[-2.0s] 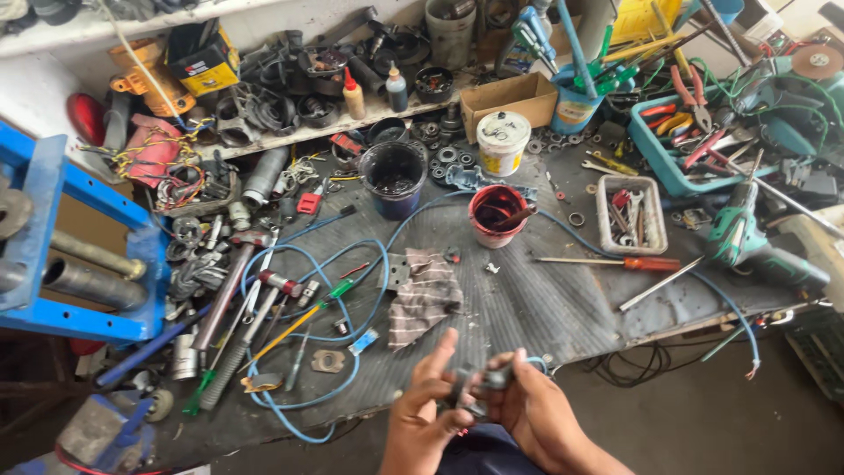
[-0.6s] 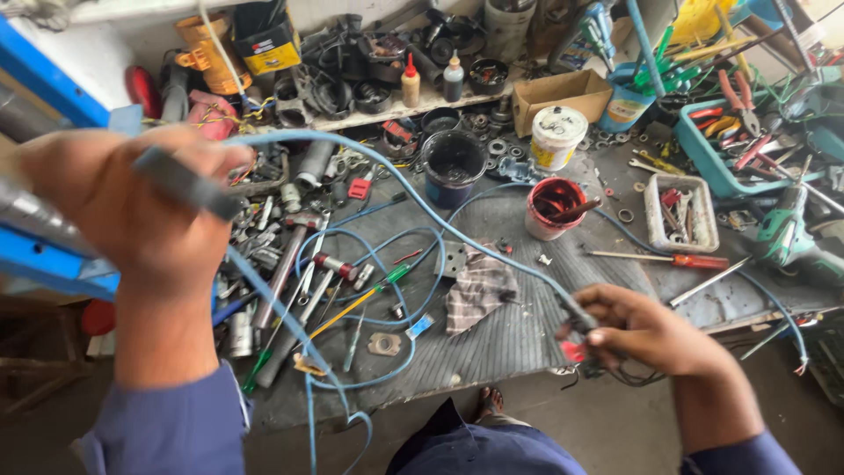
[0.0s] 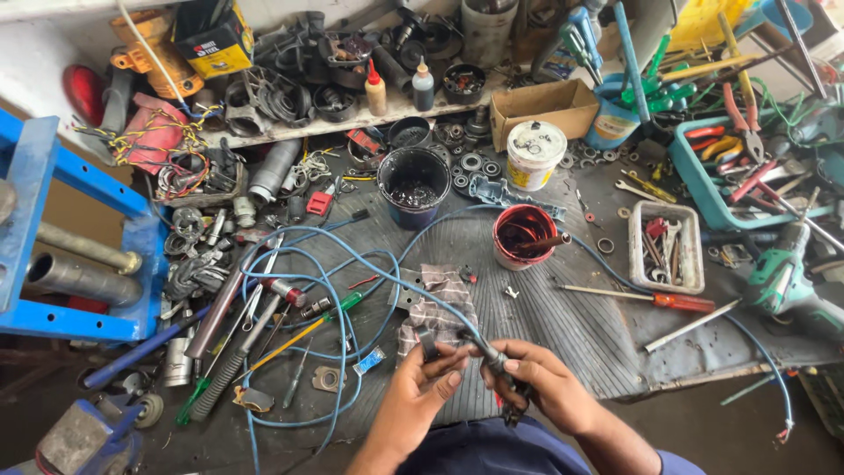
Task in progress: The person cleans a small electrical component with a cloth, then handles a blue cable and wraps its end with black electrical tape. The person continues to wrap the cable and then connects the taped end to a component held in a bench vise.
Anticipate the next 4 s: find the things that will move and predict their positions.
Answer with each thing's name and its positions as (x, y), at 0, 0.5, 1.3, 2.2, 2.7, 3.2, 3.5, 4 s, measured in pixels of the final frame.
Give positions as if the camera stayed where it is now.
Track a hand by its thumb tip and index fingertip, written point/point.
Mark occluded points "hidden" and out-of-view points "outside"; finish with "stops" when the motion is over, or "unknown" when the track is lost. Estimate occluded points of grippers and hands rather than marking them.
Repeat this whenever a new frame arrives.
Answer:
black electrical tape roll: (430, 347) (428, 341) (479, 367) hidden hidden (436, 341) (441, 340) (464, 322)
blue cable with black and red switch end: (368, 265) (356, 283) (396, 256) (451, 341) (607, 266) (448, 306) (424, 261) (403, 253)
left hand: (461, 371)/(459, 348) (453, 365)/(458, 347) (461, 383)/(460, 374) (455, 364)/(455, 360) unknown
right hand: (513, 368)/(479, 358) (498, 378)/(482, 382) (492, 380)/(514, 365) (481, 426)/(495, 404) (485, 408)/(487, 403) (490, 410)/(503, 397) (509, 405)/(516, 354) (509, 380)/(499, 356)

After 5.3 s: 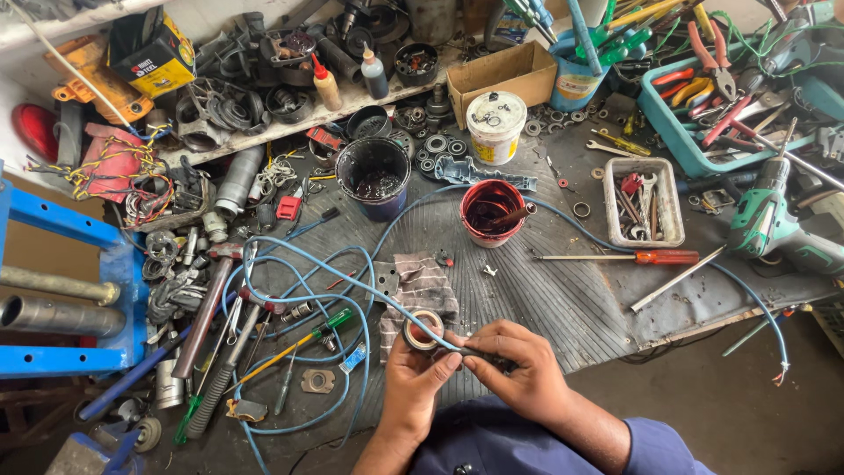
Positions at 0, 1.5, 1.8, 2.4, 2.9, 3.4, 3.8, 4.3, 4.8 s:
black electrical tape roll: (422, 330) (419, 336) (422, 329) (460, 326) (461, 326) (466, 360) (475, 344) (477, 327) (461, 327)
blue cable with black and red switch end: (343, 276) (343, 281) (339, 281) (328, 319) (346, 300) (361, 277) (362, 267) (332, 286) (320, 313)
left hand: (455, 358)/(439, 330) (451, 360)/(433, 336) (449, 356)/(434, 322) (461, 350)/(461, 336) (466, 354)/(463, 333) (465, 377)/(466, 373) (471, 376)/(472, 345) (483, 345)/(466, 315) (470, 343)/(455, 313)
right hand: (470, 364)/(467, 344) (473, 369)/(476, 343) (474, 364)/(477, 345) (480, 369)/(480, 350) (478, 362)/(476, 331) (480, 346)/(479, 326) (484, 353)/(481, 325) (483, 357)/(478, 329) (474, 356)/(483, 339)

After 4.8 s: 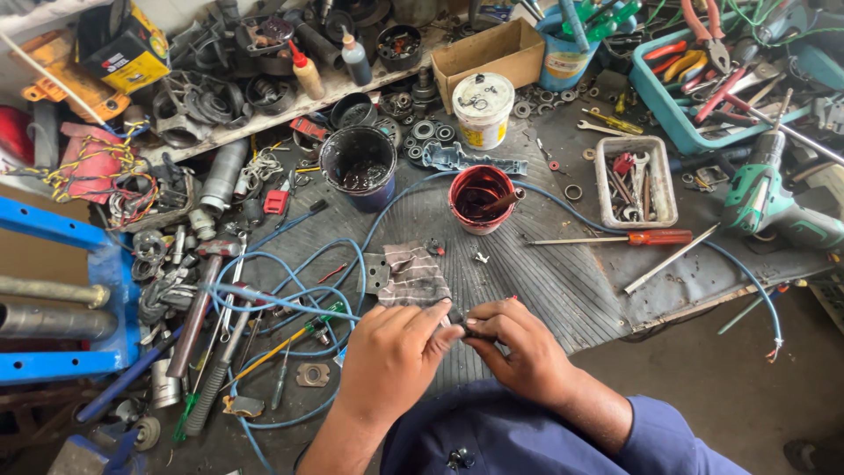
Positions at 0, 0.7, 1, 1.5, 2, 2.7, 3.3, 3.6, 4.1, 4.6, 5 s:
black electrical tape roll: (452, 317) (450, 333) (452, 348) (475, 383) (446, 391) (434, 405) (443, 340) (433, 356) (436, 370) (456, 365) (475, 324)
blue cable with black and red switch end: (310, 309) (353, 262) (340, 280) (314, 296) (298, 300) (310, 307) (307, 310) (301, 312) (306, 313) (319, 311) (324, 325)
left hand: (461, 333)/(445, 303) (463, 359)/(451, 337) (434, 338)/(445, 320) (442, 335)/(453, 325) (426, 364)/(439, 356) (423, 395)/(446, 387) (450, 366)/(444, 315) (443, 359)/(439, 331) (428, 365)/(449, 342) (441, 372)/(451, 361) (479, 363)/(464, 319)
right hand: (468, 344)/(476, 327) (480, 323)/(467, 314) (482, 334)/(466, 330) (486, 340)/(475, 355) (469, 353)/(457, 368) (461, 355)/(459, 359) (456, 380)/(458, 378) (464, 374)/(455, 366) (461, 370)/(460, 349) (476, 340)/(471, 336) (486, 327)/(482, 329)

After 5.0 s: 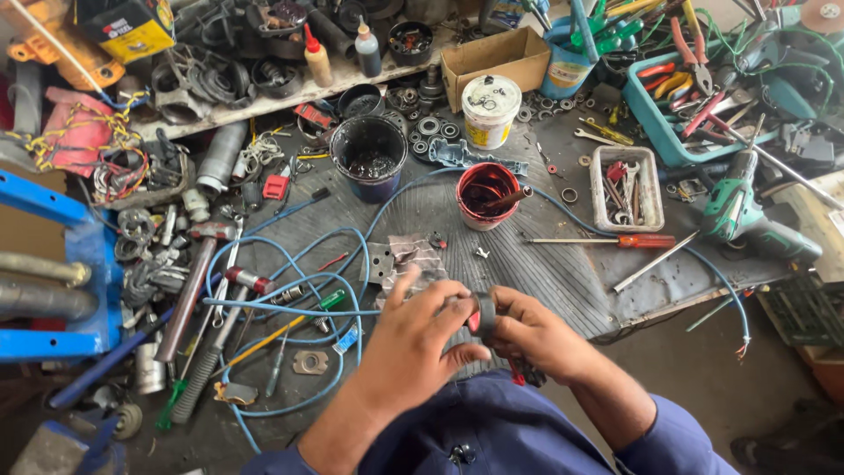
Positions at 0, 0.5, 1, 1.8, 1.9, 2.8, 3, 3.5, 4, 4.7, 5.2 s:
black electrical tape roll: (481, 314) (468, 311) (457, 342) (459, 325) (465, 324) (462, 330) (478, 324) (449, 322) (460, 359) (472, 365) (473, 372)
blue cable with black and red switch end: (323, 313) (312, 344) (309, 321) (320, 344) (319, 348) (337, 309) (318, 321) (310, 351) (309, 351) (329, 327) (328, 326)
left hand: (484, 351)/(471, 309) (449, 338)/(460, 318) (445, 331)/(462, 319) (462, 321)/(456, 310) (460, 321)/(456, 308) (472, 367)/(468, 341) (473, 350)/(465, 317) (460, 317)/(451, 307) (470, 399)/(447, 327) (459, 354)/(472, 339) (464, 363)/(481, 340)
right hand: (484, 320)/(480, 322) (487, 322)/(472, 330) (487, 327)/(488, 352) (479, 346)/(476, 315) (479, 334)/(477, 311) (480, 315)/(481, 297) (479, 334)/(476, 315) (474, 359)/(476, 337) (476, 340)/(475, 325) (493, 334)/(489, 354) (485, 334)/(488, 348)

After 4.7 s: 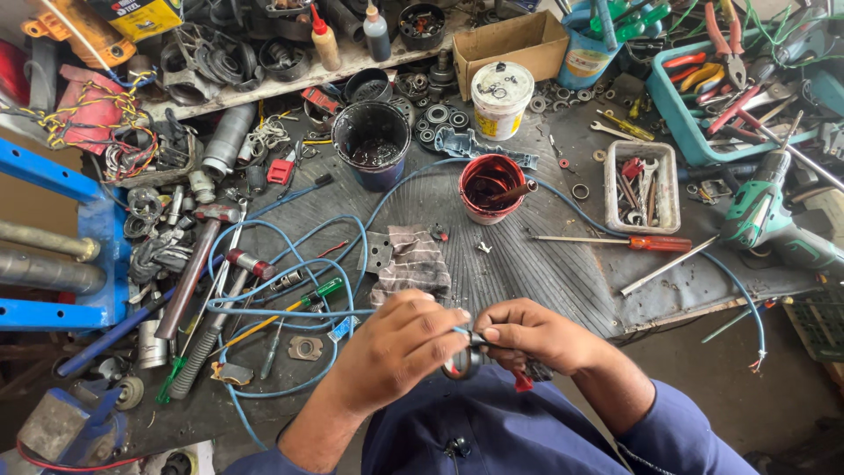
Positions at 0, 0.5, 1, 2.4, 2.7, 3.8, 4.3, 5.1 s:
black electrical tape roll: (462, 362) (464, 369) (457, 320) (449, 373) (409, 332) (404, 380) (442, 357) (444, 339)
blue cable with black and red switch end: (322, 314) (321, 314) (318, 348) (302, 350) (280, 359) (252, 380) (292, 357) (300, 381)
left hand: (450, 350)/(463, 335) (456, 359)/(474, 337) (482, 348)/(450, 303) (439, 367)/(453, 352) (429, 368)/(406, 298) (389, 407)/(394, 345) (421, 356)/(433, 318) (444, 331)/(445, 313)
right hand: (489, 331)/(485, 351) (482, 330)/(484, 344) (477, 351)/(477, 339) (464, 340)/(466, 345) (441, 347)/(440, 343) (441, 354)/(437, 349) (458, 335)/(450, 333) (467, 356)/(459, 341)

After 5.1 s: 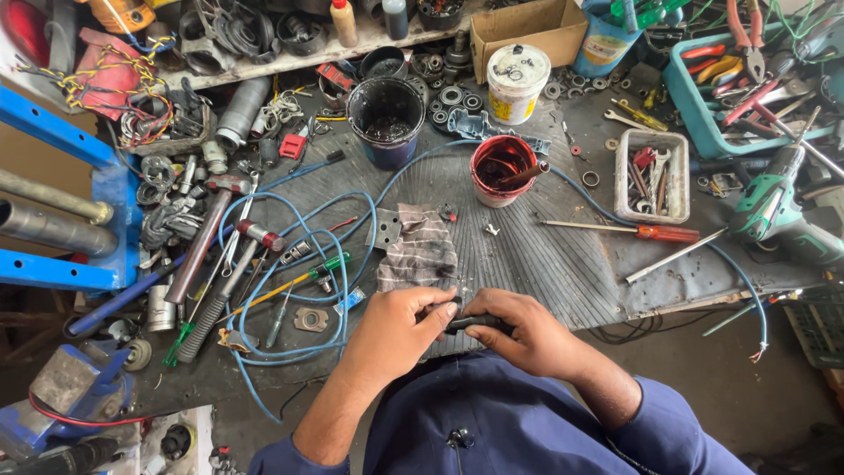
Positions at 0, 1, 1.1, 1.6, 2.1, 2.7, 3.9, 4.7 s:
black electrical tape roll: (448, 317) (455, 302) (452, 290) (453, 302) (463, 287) (477, 312) (457, 290) (482, 323)
blue cable with black and red switch end: (306, 350) (318, 330) (318, 333) (314, 330) (311, 328) (311, 329) (319, 314) (328, 333)
left hand: (449, 308)/(450, 292) (466, 326)/(446, 273) (469, 317)/(442, 270) (458, 302)/(446, 299) (452, 292)/(454, 267) (459, 293)/(455, 282) (450, 285)/(452, 266) (466, 306)/(456, 295)
right hand: (471, 335)/(464, 319) (471, 314)/(470, 299) (471, 318)/(467, 301) (473, 328)/(468, 307) (476, 293)/(473, 267) (482, 296)/(473, 282) (474, 301)/(466, 274) (491, 307)/(484, 293)

